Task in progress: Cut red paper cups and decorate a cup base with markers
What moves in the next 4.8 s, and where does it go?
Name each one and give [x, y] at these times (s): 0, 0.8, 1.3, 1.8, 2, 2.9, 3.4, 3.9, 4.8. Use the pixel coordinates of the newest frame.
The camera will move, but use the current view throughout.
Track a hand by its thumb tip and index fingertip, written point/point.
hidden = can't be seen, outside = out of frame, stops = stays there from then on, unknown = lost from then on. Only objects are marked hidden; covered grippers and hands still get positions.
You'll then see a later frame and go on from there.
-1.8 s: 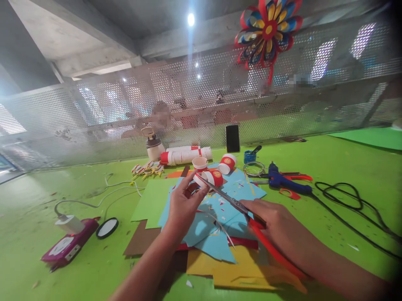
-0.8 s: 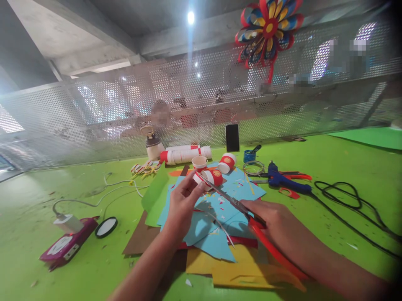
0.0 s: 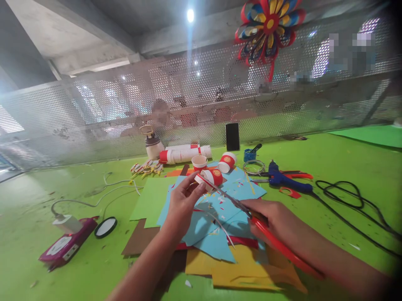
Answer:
left hand: [205, 183]/[205, 174] [208, 186]/[203, 173] [208, 184]/[201, 171] [207, 185]/[200, 169] [208, 185]/[200, 168] [208, 185]/[200, 170] [208, 184]/[199, 170] stops
right hand: [254, 223]/[239, 224] [245, 222]/[238, 225] [252, 228]/[240, 226] [246, 229]/[236, 223] [247, 229]/[236, 222] [247, 221]/[240, 230] [249, 224]/[241, 227] [246, 222]/[241, 227] [251, 218]/[237, 209]

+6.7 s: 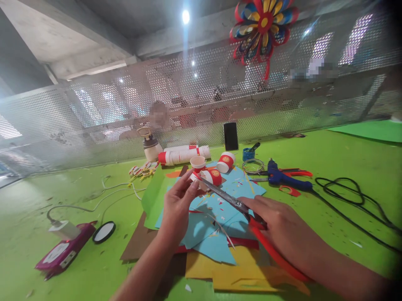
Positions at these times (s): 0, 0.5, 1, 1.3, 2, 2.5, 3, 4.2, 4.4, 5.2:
left hand: [197, 182]/[195, 167] [198, 182]/[193, 168] [200, 183]/[193, 168] [202, 183]/[195, 169] [197, 181]/[195, 171] [197, 181]/[196, 172] [200, 182]/[196, 171] [199, 180]/[200, 175] stops
right hand: [255, 218]/[237, 210] [247, 218]/[240, 218] unknown

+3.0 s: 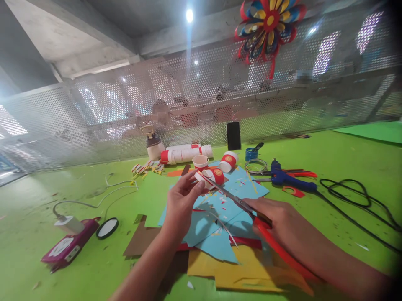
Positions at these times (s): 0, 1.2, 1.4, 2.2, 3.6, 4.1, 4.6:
right hand: [249, 217]/[239, 214] [250, 219]/[244, 225] [248, 219]/[243, 224] unknown

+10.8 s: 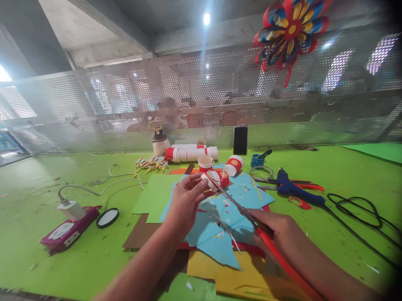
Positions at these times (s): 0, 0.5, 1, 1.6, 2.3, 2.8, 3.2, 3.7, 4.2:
right hand: [248, 229]/[242, 234] [252, 229]/[239, 225] [252, 230]/[239, 226] [249, 231]/[238, 223] [256, 235]/[242, 230] [248, 229]/[234, 224] [251, 231]/[242, 234] [249, 228]/[237, 224] [245, 231]/[241, 231]

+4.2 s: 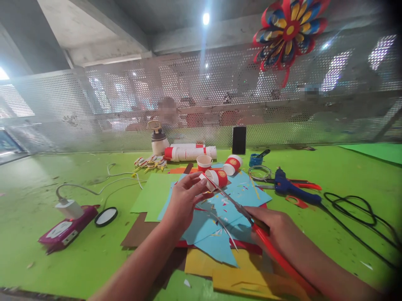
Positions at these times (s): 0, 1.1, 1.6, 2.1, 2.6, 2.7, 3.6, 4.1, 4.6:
red-handled scissors: [256, 226] [256, 226] [256, 226] [257, 225] [258, 226] [258, 226] [259, 209] [258, 209] [266, 211]
cut paper cup base: [203, 178] [204, 178] [203, 178] [205, 178] [206, 179] [206, 179] [209, 180] [215, 187] [240, 225]
left hand: [208, 178]/[206, 175] [211, 181]/[206, 174] [207, 179]/[205, 175] [210, 181]/[208, 176] [210, 182]/[208, 177] [210, 182]/[208, 177] [213, 183]/[207, 170] [224, 195]/[218, 174] [248, 241]/[248, 198]

